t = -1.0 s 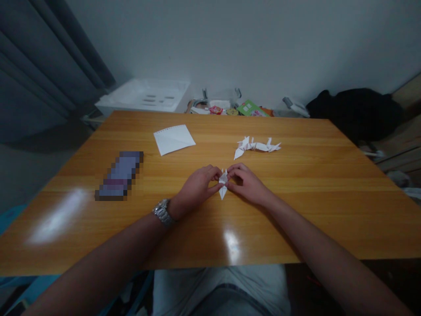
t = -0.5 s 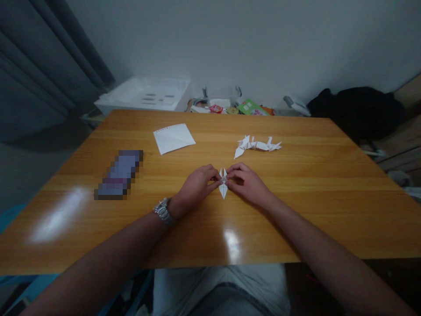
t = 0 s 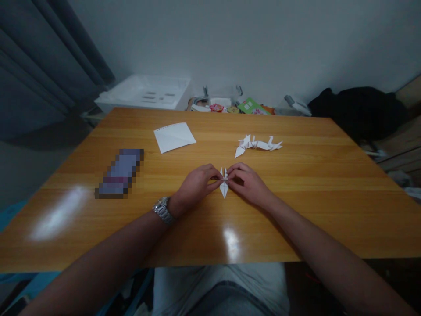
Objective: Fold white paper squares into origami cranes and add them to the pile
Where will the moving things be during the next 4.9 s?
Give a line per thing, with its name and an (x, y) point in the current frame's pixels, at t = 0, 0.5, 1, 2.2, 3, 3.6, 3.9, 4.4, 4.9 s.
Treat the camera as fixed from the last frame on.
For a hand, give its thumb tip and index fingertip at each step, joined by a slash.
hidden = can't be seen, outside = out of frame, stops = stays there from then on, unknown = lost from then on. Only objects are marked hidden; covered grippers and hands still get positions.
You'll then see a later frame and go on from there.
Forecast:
left hand: (223, 182)/(222, 180) (223, 183)/(220, 183) (224, 187)/(222, 184) (214, 191)/(221, 187) (218, 192)/(223, 187) (219, 178)/(218, 176) (222, 181)/(220, 179) (223, 176)/(222, 177) (225, 180)/(220, 183)
right hand: (227, 181)/(228, 182) (227, 183)/(227, 184) (228, 188)/(223, 185) (232, 195)/(223, 191) (228, 184)/(227, 186) (225, 186)/(229, 177) (226, 182)/(231, 175) (225, 183)/(226, 182) (224, 184)/(229, 189)

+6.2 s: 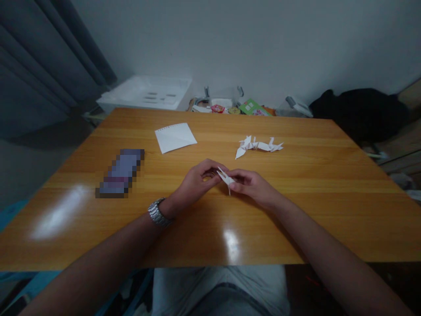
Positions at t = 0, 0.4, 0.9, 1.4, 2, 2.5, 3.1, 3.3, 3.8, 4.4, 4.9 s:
white origami crane: (227, 179) (232, 181) (233, 182) (232, 183) (235, 186) (236, 183) (236, 177) (235, 178) stops
right hand: (228, 186)/(225, 178) (229, 181)/(232, 181) (229, 181)/(230, 184) (229, 182)/(229, 185) (228, 183)/(230, 187) (227, 179)/(228, 181) (228, 178)/(228, 177) (228, 179)/(229, 176) (228, 177)/(229, 178) (230, 177)/(231, 180) (228, 179)/(228, 175)

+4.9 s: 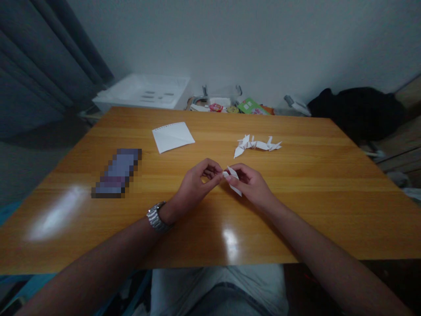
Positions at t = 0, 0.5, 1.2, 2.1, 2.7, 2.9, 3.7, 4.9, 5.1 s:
white origami crane: (233, 179) (230, 179) (223, 169) (225, 175) (224, 173) (225, 172) (225, 171) (222, 172) (222, 177)
left hand: (224, 175)/(220, 172) (221, 174)/(218, 175) (213, 166)/(209, 170) (220, 171)/(219, 175) (218, 169)/(216, 176) (218, 168)/(216, 175) (217, 168)/(215, 174) (215, 166)/(214, 165) (217, 167)/(214, 168)
right hand: (226, 178)/(226, 174) (225, 180)/(226, 176) (227, 177)/(231, 177) (231, 173)/(232, 176) (232, 170)/(235, 178) (232, 169)/(236, 178) (234, 168)/(239, 178) (232, 174)/(231, 167) (230, 179)/(227, 171)

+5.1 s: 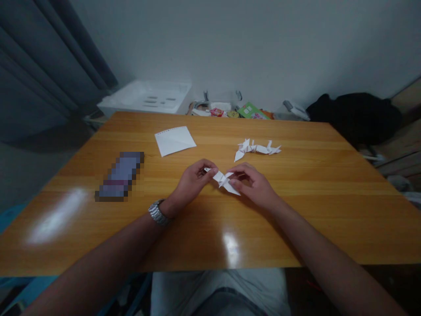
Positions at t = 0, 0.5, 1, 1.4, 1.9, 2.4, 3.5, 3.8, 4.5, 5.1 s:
white origami crane: (223, 180) (223, 187) (233, 171) (247, 162) (247, 158) stops
white paper square with perforated edge: (176, 140) (176, 140) (176, 140) (176, 140) (176, 140) (176, 140) (175, 140) (175, 141) (179, 135) (212, 176)
left hand: (218, 170)/(215, 172) (219, 173)/(219, 168) (210, 167)/(209, 165) (210, 168)/(209, 167) (210, 169)/(210, 170) (209, 169)/(210, 171) (180, 151)/(181, 146) (178, 146)/(178, 147) (180, 145)/(182, 143) (211, 194)/(213, 189)
right hand: (231, 182)/(228, 174) (229, 186)/(229, 185) (239, 172)/(240, 172) (252, 163)/(254, 165) (251, 162)/(256, 164) (234, 174)/(238, 181) (229, 175)/(235, 184) (229, 175)/(236, 184) (233, 172)/(238, 181) (234, 172)/(234, 175)

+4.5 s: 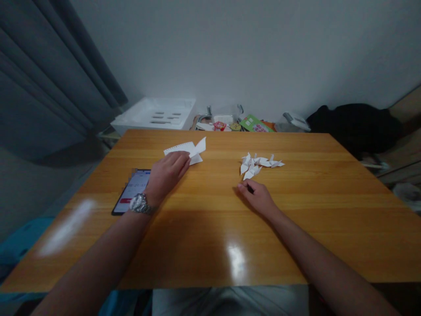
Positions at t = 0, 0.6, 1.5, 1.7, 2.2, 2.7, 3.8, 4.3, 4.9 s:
white paper square with perforated edge: (187, 154) (219, 191) (223, 199) (224, 198) stops
left hand: (188, 163)/(190, 159) (218, 207)/(219, 203) (222, 200)/(220, 182) (220, 200)/(221, 182) (219, 200)/(219, 183) (218, 200)/(213, 181) (221, 219)/(225, 197) (221, 214)/(226, 196) (222, 215)/(225, 197)
right hand: (238, 186)/(243, 194) (239, 186)/(239, 188) (224, 199)/(220, 183) (221, 201)/(220, 182) (227, 201)/(227, 181) (230, 200)/(231, 180) (232, 200)/(230, 181) (237, 222)/(230, 198) (247, 187)/(240, 183)

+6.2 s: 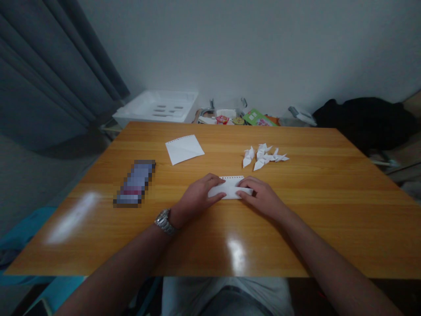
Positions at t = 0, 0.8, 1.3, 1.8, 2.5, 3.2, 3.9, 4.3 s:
left hand: (224, 194)/(225, 183) (223, 193)/(222, 175) (223, 191)/(225, 176) (222, 188)/(224, 180) stops
right hand: (238, 192)/(239, 193) (236, 190)/(235, 184) (236, 189)/(234, 174) (238, 189)/(237, 182) (241, 184)/(239, 185) stops

